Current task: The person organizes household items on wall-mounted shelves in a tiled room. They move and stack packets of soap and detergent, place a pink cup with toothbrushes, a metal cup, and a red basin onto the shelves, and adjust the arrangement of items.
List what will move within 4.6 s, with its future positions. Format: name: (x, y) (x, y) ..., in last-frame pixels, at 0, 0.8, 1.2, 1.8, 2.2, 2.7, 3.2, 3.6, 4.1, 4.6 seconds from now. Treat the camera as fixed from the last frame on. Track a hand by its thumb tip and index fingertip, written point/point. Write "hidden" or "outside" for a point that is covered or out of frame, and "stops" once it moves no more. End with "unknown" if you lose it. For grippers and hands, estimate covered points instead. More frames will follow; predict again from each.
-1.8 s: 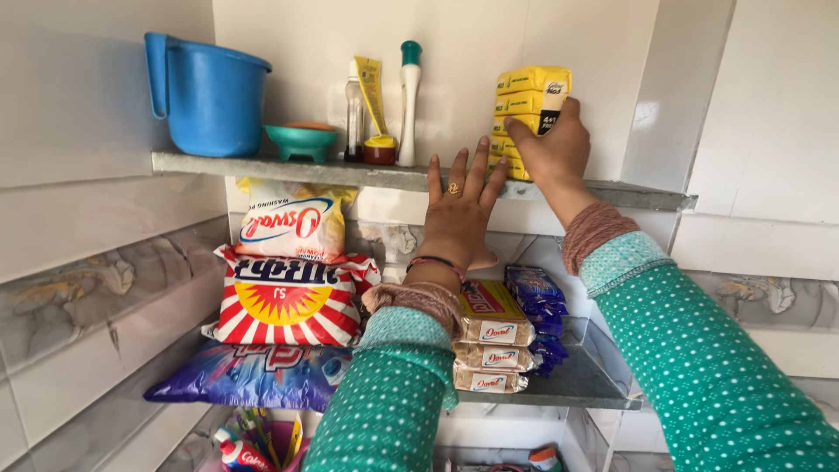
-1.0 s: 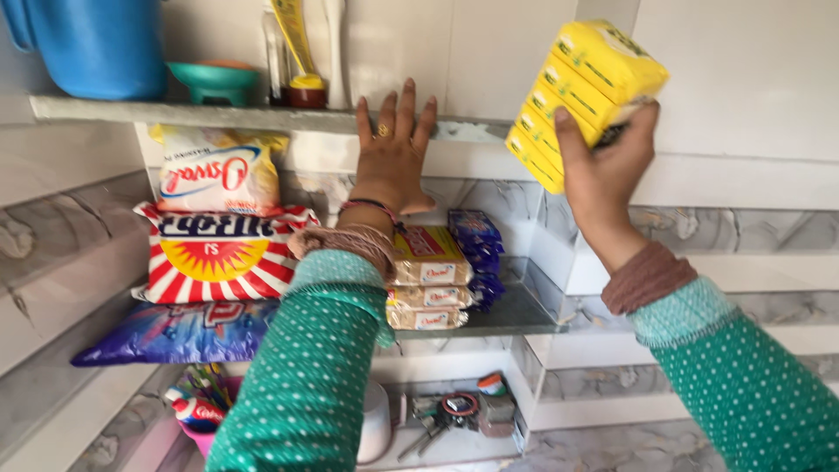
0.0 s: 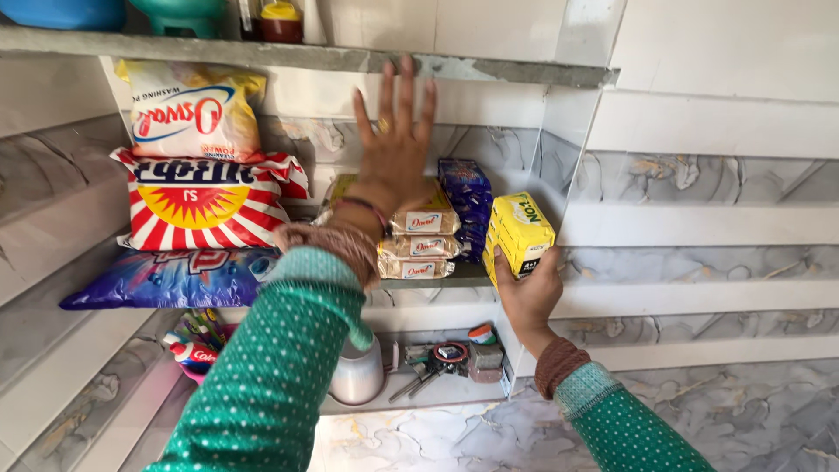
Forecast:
yellow soap multipack: (518, 237) (515, 224) (527, 220) (510, 214) (508, 207) (506, 210) (506, 208) (500, 216) (496, 211) (504, 216)
left hand: (434, 189)/(427, 79) (484, 304)/(511, 244) (494, 322)/(486, 256) (471, 343)/(483, 288) (471, 346)/(484, 290) (494, 335)/(485, 284) (487, 320)/(477, 260) (479, 326)/(473, 262) (483, 334)/(469, 273) (471, 304)/(471, 256)
right hand: (497, 253)/(533, 248) (511, 243)/(531, 236) (501, 233)/(546, 228) (491, 235)/(536, 209) (487, 235)/(534, 203) (485, 237)/(529, 209) (487, 235)/(522, 206) (478, 250)/(513, 213) (467, 258)/(513, 213) (476, 262)/(518, 210)

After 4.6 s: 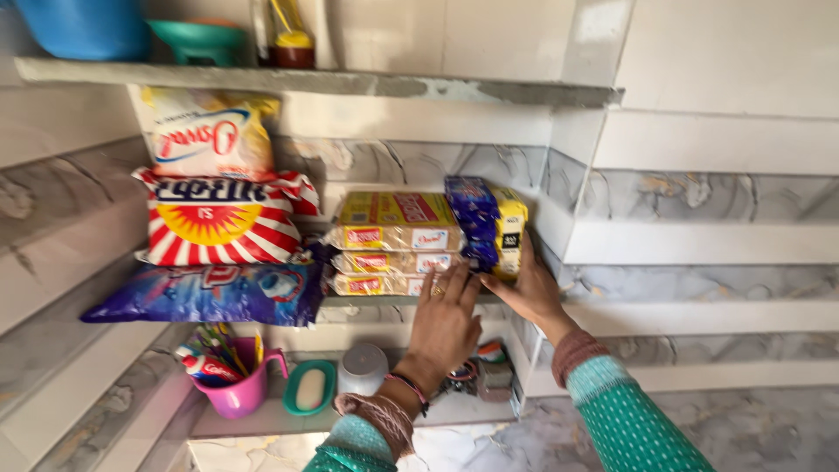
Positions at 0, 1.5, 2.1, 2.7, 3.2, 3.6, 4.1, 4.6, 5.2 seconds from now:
yellow soap multipack: (510, 233) (510, 254) stops
pink mug with toothbrushes and toothpaste: (233, 382) (233, 382) (233, 382) (233, 382) (233, 382) (233, 382) (233, 382) (233, 382) (215, 394)
left hand: (475, 323)/(475, 274) (409, 310)/(397, 237) (402, 322)/(395, 243) (403, 346)/(397, 287) (401, 414)/(396, 349) (378, 448)/(368, 378) (283, 443)/(259, 386) (254, 431)/(246, 405) (237, 460)/(228, 433)
right hand: (481, 280)/(525, 227) (419, 307)/(435, 254) (397, 282)/(415, 233) (404, 338)/(412, 287) (406, 400)/(404, 349) (388, 417)/(387, 366) (298, 435)/(292, 384) (275, 444)/(272, 402) outside/(234, 439)

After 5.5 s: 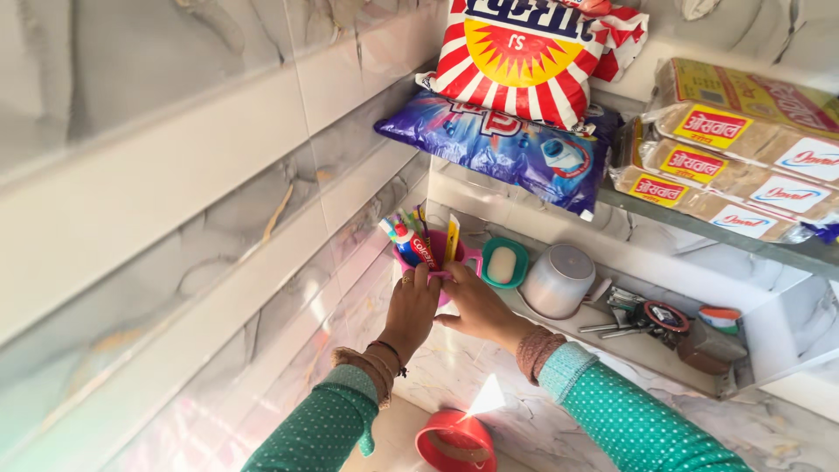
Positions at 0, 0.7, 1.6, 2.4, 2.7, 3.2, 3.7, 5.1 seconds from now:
pink mug with toothbrushes and toothpaste: (430, 262) (494, 246) outside outside outside outside outside outside
left hand: (428, 303)/(431, 281) (504, 308)/(516, 276) outside outside outside outside (684, 165)/(749, 30) (515, 344)/(534, 287)
right hand: (437, 322)/(439, 284) (516, 338)/(533, 279) outside outside outside outside outside (547, 300)/(577, 249)

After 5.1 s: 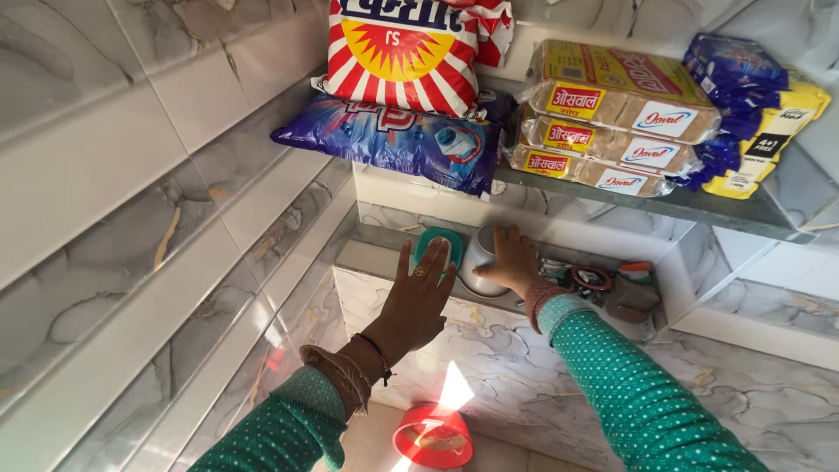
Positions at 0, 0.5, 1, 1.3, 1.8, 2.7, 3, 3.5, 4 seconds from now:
pale translucent mug: (486, 260) (522, 240) (615, 230) (642, 223) (498, 268) (481, 251) stops
teal soap dish with white soap: (437, 250) (437, 250) (437, 250) (437, 250) (437, 250) (430, 250) (414, 242) (464, 208) outside
left hand: (444, 320)/(452, 264) (514, 306)/(502, 222) (619, 279)/(573, 162) (634, 279)/(620, 160) (453, 324)/(445, 272) (418, 316)/(419, 272) (418, 293)/(433, 249) (501, 263)/(528, 226) (709, 109)/outside
right hand: (477, 276)/(496, 224) (511, 270)/(533, 204) (610, 267)/(660, 171) (610, 271)/(660, 160) (497, 288)/(517, 226) (431, 288)/(432, 286) (441, 287)/(436, 279) (516, 256)/(513, 241) (810, 39)/outside

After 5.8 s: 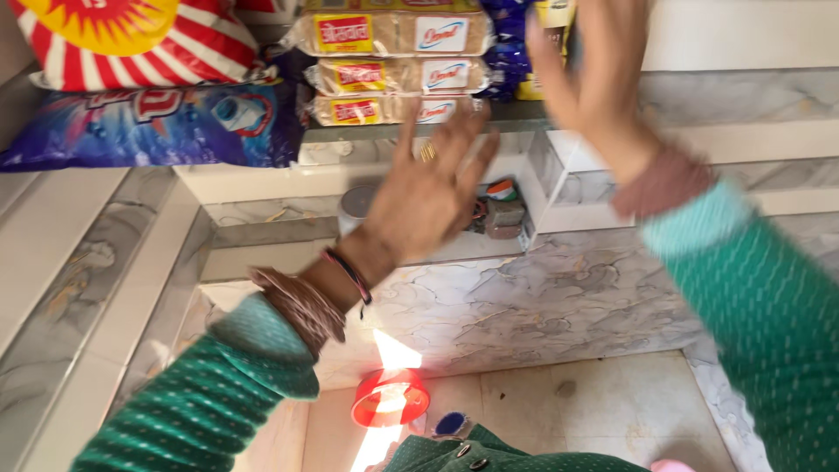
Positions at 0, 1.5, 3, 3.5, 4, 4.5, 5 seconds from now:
pale translucent mug: (358, 210) (381, 235) outside outside outside outside outside
left hand: (465, 194)/(490, 130) (391, 249)/(366, 191) outside outside outside outside outside
right hand: (527, 71)/(548, 16) (438, 255)/(434, 219) outside outside outside outside outside

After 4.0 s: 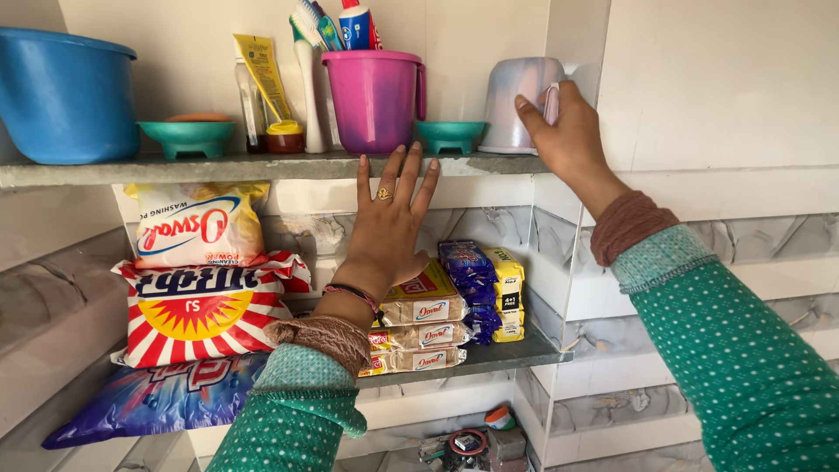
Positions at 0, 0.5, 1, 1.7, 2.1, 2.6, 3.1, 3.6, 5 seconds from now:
yellow and white Oswal washing powder packet: (194, 226) (194, 226) (194, 226) (194, 226) (194, 226) (194, 226) (194, 226) (194, 226) (227, 232)
left hand: (423, 261)/(433, 162) (428, 260)/(434, 162) (426, 262)/(431, 166) (425, 258)/(439, 160) (439, 319)/(429, 245) (419, 350)/(411, 287) (362, 342)/(353, 293) (237, 304)/(174, 269) (232, 327)/(175, 280)
right hand: (520, 101)/(548, 100) (523, 141)/(556, 87) (525, 165)/(552, 117) (508, 247)/(524, 205) (454, 341)/(450, 293) (420, 338)/(422, 289) (405, 301)/(424, 290) (252, 295)/(275, 248) (238, 255)/(281, 229)

